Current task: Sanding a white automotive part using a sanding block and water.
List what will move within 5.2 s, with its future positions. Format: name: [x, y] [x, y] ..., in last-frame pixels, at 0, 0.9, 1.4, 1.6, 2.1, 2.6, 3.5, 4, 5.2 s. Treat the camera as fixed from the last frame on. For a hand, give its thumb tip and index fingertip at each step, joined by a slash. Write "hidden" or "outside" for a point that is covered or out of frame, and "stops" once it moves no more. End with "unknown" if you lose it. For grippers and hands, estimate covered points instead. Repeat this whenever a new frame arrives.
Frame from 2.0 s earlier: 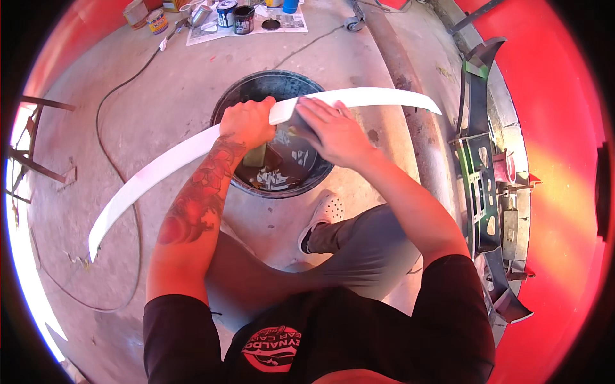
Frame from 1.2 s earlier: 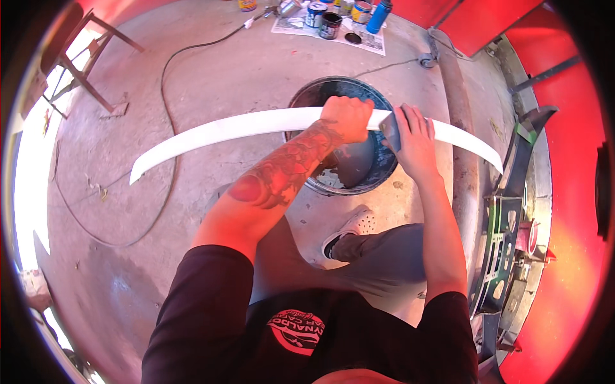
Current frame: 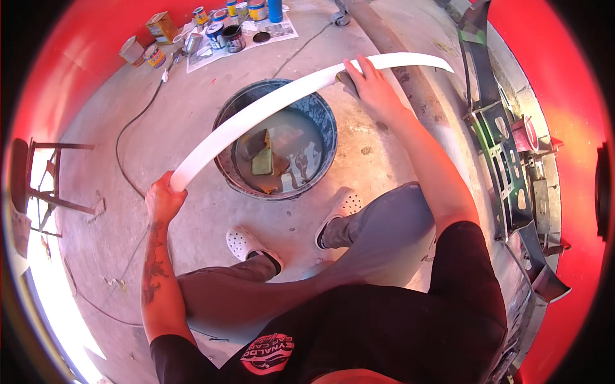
long curved white trim piece: [296, 89] [281, 94] [286, 93] [281, 94] [286, 91] [279, 95] [275, 92] [275, 90] [284, 86]
sanding block with gray sandpaper: [349, 84] [288, 147] [234, 148] [290, 98] [327, 78] [293, 97] [233, 148] [241, 139] [226, 141]
left hand: [181, 188]/[177, 173] [199, 181]/[196, 172] [198, 182]/[197, 172] [196, 180]/[195, 170] [195, 184]/[195, 174] [195, 182]/[195, 176] [199, 180]/[199, 174] [202, 180]/[202, 175] [204, 174]/[203, 171]
right hand: [355, 82]/[349, 66] [283, 132]/[281, 133] [245, 160]/[227, 133] [282, 117]/[284, 83] [324, 91]/[327, 63] [297, 114]/[283, 86] [248, 155]/[224, 134] [252, 156]/[230, 127] [238, 149]/[228, 128]

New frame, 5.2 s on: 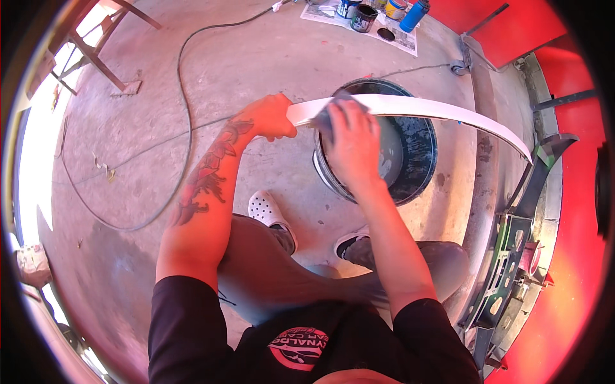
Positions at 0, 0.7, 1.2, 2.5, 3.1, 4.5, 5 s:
sanding block with gray sandpaper: [332, 115] [352, 108] [399, 109] [419, 110] [444, 118] [342, 110] [352, 112]
left hand: [286, 130]/[284, 125] [284, 130]/[284, 123] [286, 131]/[287, 122] [282, 129]/[284, 119] [278, 129]/[279, 122] [294, 135]/[296, 125] [297, 136]/[298, 125]
right hand: [338, 129]/[343, 105] [351, 121]/[349, 95] [389, 119]/[404, 98] [412, 118]/[426, 102] [443, 126]/[448, 108] [349, 123]/[350, 97] [349, 134]/[350, 106]

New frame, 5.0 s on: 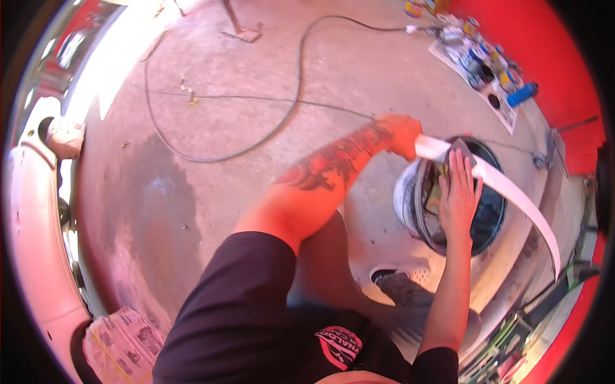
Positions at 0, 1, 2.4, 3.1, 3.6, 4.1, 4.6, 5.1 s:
long curved white trim piece: [500, 182] [495, 176] [490, 169] [492, 171] stops
sanding block with gray sandpaper: [456, 159] [504, 192] [488, 181] [489, 176] [482, 170] [446, 158] [438, 145] [448, 165]
right hand: [445, 177]/[457, 153] [500, 197]/[511, 180] [488, 182]/[495, 164] [496, 181]/[500, 167] [489, 174]/[494, 160] [451, 158]/[457, 144] [434, 158]/[440, 137] [453, 170]/[458, 147]

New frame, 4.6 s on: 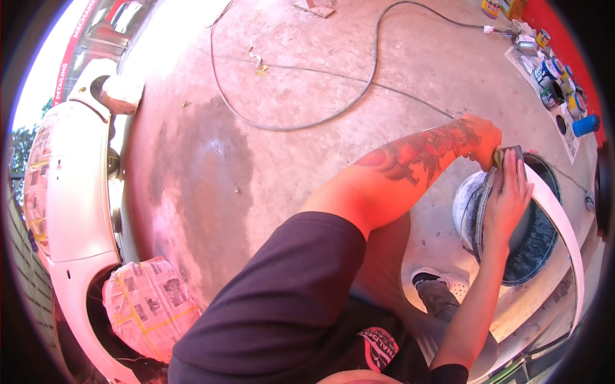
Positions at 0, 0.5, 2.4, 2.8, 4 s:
long curved white trim piece: [553, 204] [554, 205] [553, 206] [559, 221] [558, 218]
sanding block with gray sandpaper: [507, 161] [513, 185] [544, 212] [547, 215] [524, 186]
right hand: [502, 174]/[511, 153] [516, 191]/[526, 168] [530, 216]/[549, 201] [544, 218]/[554, 205] [520, 193]/[535, 184]

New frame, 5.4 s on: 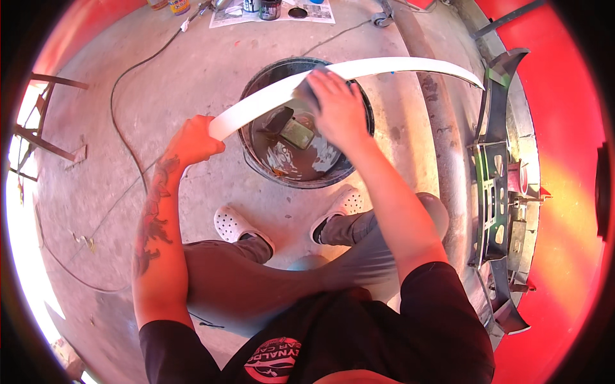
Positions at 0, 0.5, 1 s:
sanding block with gray sandpaper: [310, 89] [349, 73] [346, 76]
right hand: [313, 101]/[310, 79] [345, 86]/[340, 69] [343, 91]/[336, 69]

